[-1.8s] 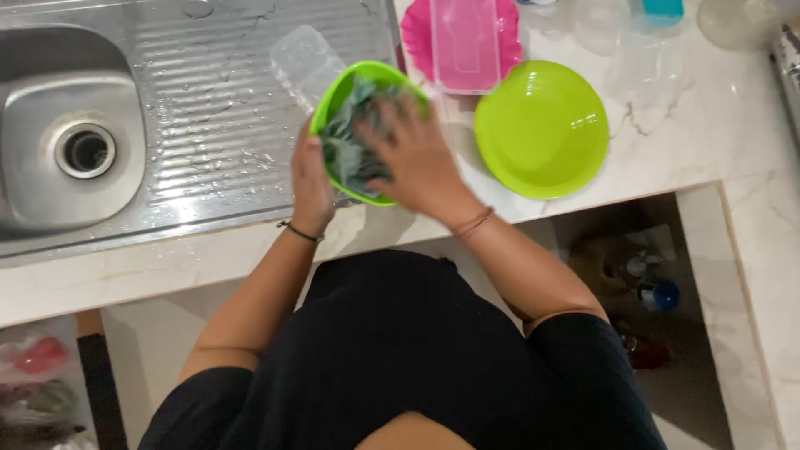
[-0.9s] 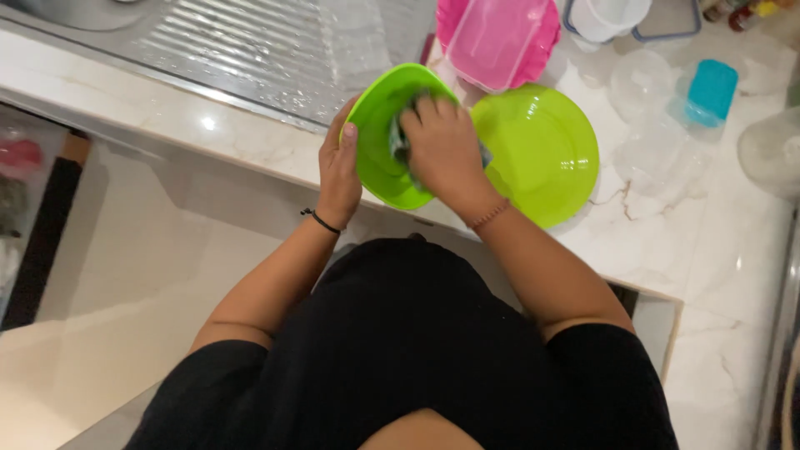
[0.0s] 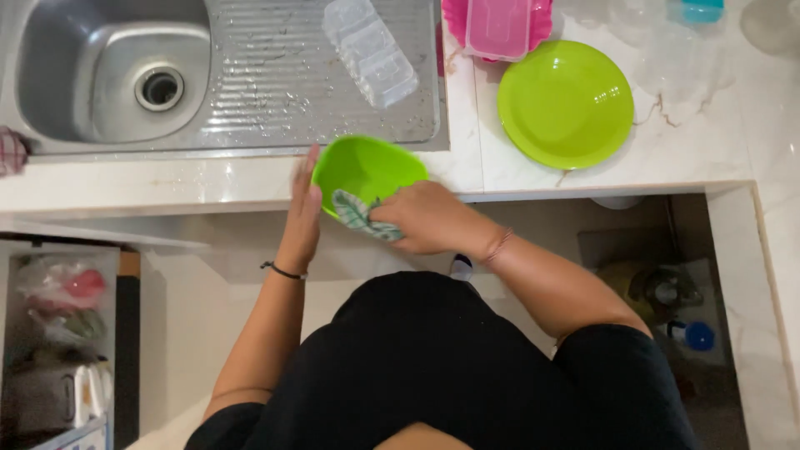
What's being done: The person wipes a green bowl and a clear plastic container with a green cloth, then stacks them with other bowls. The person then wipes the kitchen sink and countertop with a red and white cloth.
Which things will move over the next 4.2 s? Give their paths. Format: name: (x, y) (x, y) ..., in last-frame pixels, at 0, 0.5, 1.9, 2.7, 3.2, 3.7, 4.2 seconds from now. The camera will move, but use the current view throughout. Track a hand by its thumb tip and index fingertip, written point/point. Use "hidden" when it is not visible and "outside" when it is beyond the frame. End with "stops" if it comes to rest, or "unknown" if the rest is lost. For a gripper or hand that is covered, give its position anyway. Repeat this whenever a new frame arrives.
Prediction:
green square plastic bowl: (368, 179) (348, 186) (377, 195) (419, 186) (536, 68) (657, 59) (706, 75)
green checked cloth: (365, 215) (389, 153) (374, 166) (435, 158) (578, 123) (717, 68) outside
left hand: (311, 181)/(310, 149) (310, 181)/(305, 204) (334, 175)/(350, 166) (397, 170)/(403, 155) (504, 76)/(529, 72) (648, 33)/(650, 55) (754, 104)/(728, 92)
right hand: (393, 240)/(383, 223) (371, 192)/(395, 156) (379, 215)/(359, 177) (442, 190)/(430, 153) (566, 155)/(580, 121) (745, 50)/(736, 36) outside

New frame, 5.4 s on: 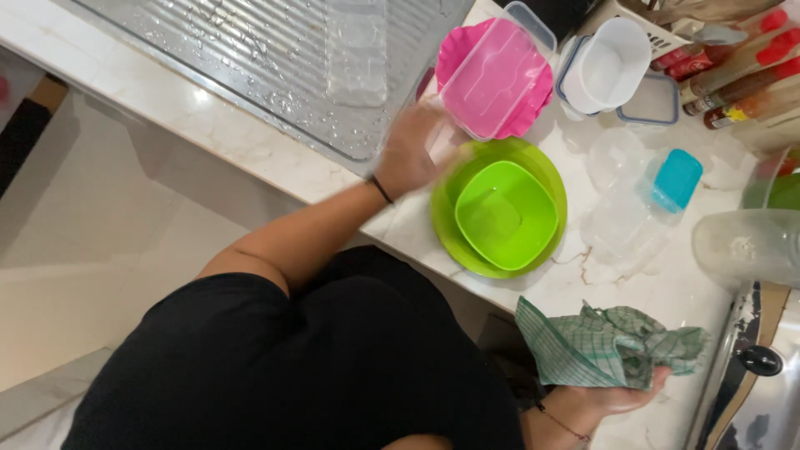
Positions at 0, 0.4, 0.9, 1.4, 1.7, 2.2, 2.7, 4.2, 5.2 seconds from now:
green checked cloth: (606, 345) (567, 321) (446, 268) (447, 117) (334, 32) (372, 101) (329, 127) (400, 107) (327, 18)
clear divided plastic container: (356, 45) (374, 41) (365, 45) (383, 71) (413, 103) (430, 136) (410, 108) (419, 116) (341, 126)
left hand: (467, 150)/(455, 121) (398, 81)/outside (336, 45)/outside (247, 16)/outside (324, 68)/(361, 73) (356, 102)/(386, 105) (319, 61)/(381, 48) (355, 113)/(387, 41) (332, 47)/(347, 40)
right hand: (666, 375)/(658, 330) (620, 359)/(631, 317) (477, 290)/(501, 252) (466, 149)/(491, 114) (286, 70)/(342, 25) (367, 110)/(389, 96) (315, 138)/(331, 124) (425, 69)/(430, 62) (323, 51)/(342, 24)

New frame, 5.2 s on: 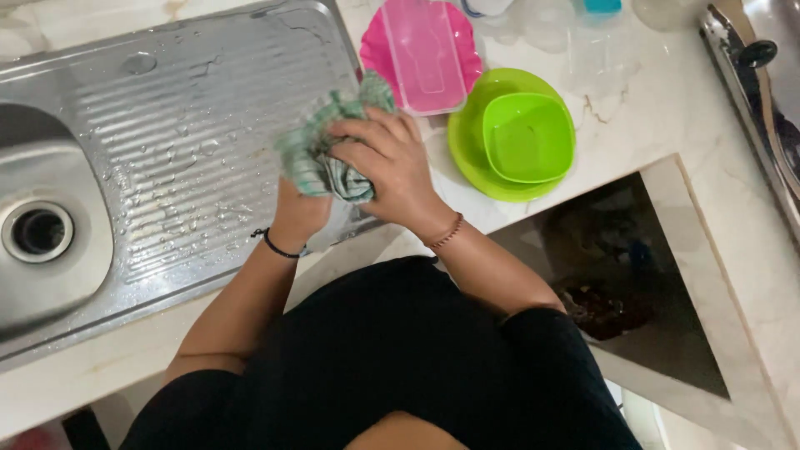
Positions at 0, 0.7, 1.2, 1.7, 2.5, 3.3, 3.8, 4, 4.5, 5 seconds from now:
green checked cloth: (331, 148) (362, 130) (336, 186) (349, 200) (359, 219) (276, 325) (274, 342) (252, 338) (311, 277) (318, 283)
clear divided plastic container: (335, 200) (343, 177) (315, 145) (333, 164) (315, 184) (175, 315) (175, 342) (192, 345) (214, 322) (215, 288)
left hand: (336, 161)/(338, 144) (334, 169)/(345, 178) (268, 136)/(295, 150) (280, 161)/(307, 174) (276, 199)/(305, 199) (89, 355)/(125, 346) (79, 367)/(116, 365) (116, 361)/(152, 357) (116, 345)/(153, 341) (93, 322)/(128, 302)
right hand: (346, 175)/(353, 142) (368, 136)/(371, 107) (339, 217)/(336, 196) (362, 194)/(358, 171) (360, 237)/(356, 223) (289, 329)/(273, 323) (281, 328)/(269, 310) (268, 344)/(256, 319) (300, 281)/(294, 267) (322, 285)/(324, 241)

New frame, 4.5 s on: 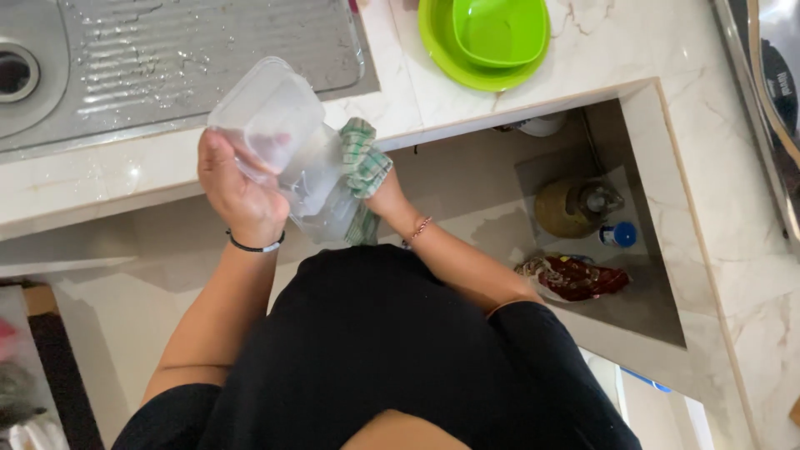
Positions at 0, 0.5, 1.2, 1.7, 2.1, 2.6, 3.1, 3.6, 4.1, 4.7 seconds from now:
green checked cloth: (362, 169) (374, 163) (428, 104) (365, 113) (277, 108) (274, 143) (299, 117) (410, 103) (425, 116) (305, 157)
clear divided plastic container: (290, 148) (291, 122) (384, 103) (276, 148) (226, 139) (207, 115) (230, 83) (355, 36) (336, 41) (230, 80)
left hand: (206, 141)/(235, 154) (187, 118)/(216, 113) (333, 112)/(350, 121) (225, 130)/(254, 148) (186, 123)/(219, 144) (135, 99)/(177, 106) (143, 60)/(183, 84) (272, 17)/(299, 37) (229, 17)/outside (118, 78)/(153, 79)
right hand: (351, 173)/(347, 155) (377, 166)/(384, 120) (416, 114)/(421, 63) (358, 86)/(356, 73) (263, 75)/(263, 65) (253, 152)/(276, 112) (279, 137)/(293, 95) (401, 111)/(403, 71) (420, 93)/(409, 84) (309, 165)/(295, 142)

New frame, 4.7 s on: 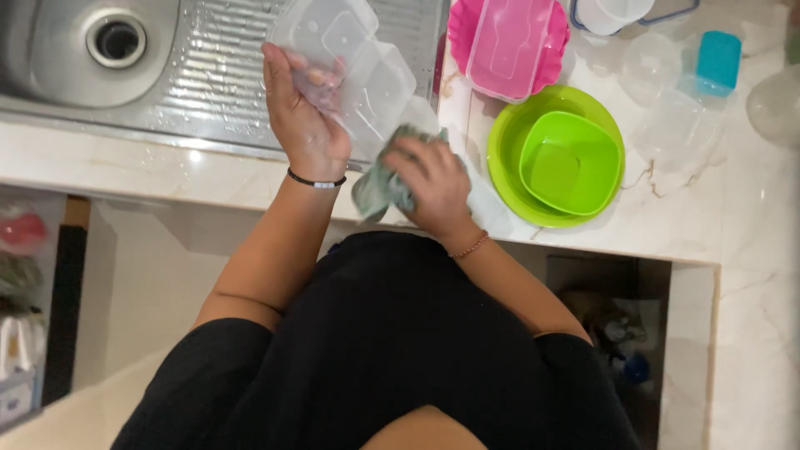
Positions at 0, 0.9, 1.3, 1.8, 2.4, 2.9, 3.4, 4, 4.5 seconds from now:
green checked cloth: (394, 175) (398, 144) (378, 169) (628, 258) (747, 192) (759, 205) stops
clear divided plastic container: (354, 81) (329, 169) (332, 116) (496, 60) (659, 21) (541, 136) (530, 151) (533, 153) (517, 179)
clear rectangular lid: (510, 42) (510, 42) (510, 42) (510, 42) (510, 42) (510, 42) (565, 45) (587, 109) (514, 180)
left hand: (260, 53)/(287, 62) (313, 126)/(322, 150) (253, 53)/(278, 87) (431, 83)/(430, 51) (616, 123)/(612, 117) (527, 208)/(535, 204) (485, 207)/(493, 206) (490, 200)/(493, 187) (482, 182)/(480, 163)
right hand: (393, 180)/(390, 158) (404, 144)/(415, 106) (382, 179)/(398, 138) (653, 244)/(662, 216) (737, 208)/(763, 159) (661, 89)/(663, 71) (611, 53)/(630, 37) (637, 136)/(653, 123) (548, 196)/(557, 179)

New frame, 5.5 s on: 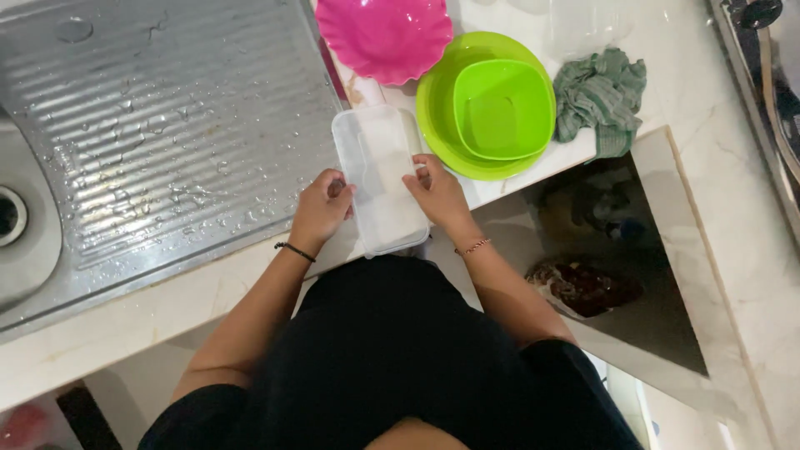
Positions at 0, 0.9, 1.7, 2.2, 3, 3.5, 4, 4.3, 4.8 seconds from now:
clear divided plastic container: (381, 183) (415, 111) (535, 104) (482, 132) (478, 113) (530, 94) (541, 125) (516, 138) (464, 131)
clear rectangular lid: (379, 176) (383, 116) (471, 123) (441, 150) (437, 132) (476, 115) (486, 144) (469, 153) (429, 143)
nested pink scalloped bowls: (384, 25) (384, 25) (384, 25) outside outside (644, 41) (625, 69) (600, 93) (530, 38)
lime green round plate: (485, 106) (485, 106) (485, 106) (485, 106) (485, 106) (485, 106) (485, 106) (641, 82) (544, 51)
left hand: (353, 189)/(346, 184) (408, 133)/(386, 104) (539, 125)/(506, 113) (482, 150)/(452, 138) (475, 128)/(448, 114) (532, 112)/(502, 98) (546, 146)/(516, 134) (515, 154)/(487, 141) (458, 146)/(432, 128)
right hand: (406, 180)/(415, 161) (633, 109)/(644, 84) (712, 65)/(714, 70) outside outside (704, 30)/(683, 41) (706, 88)/(693, 97) (667, 123)/(656, 130) (563, 108)/(550, 119)

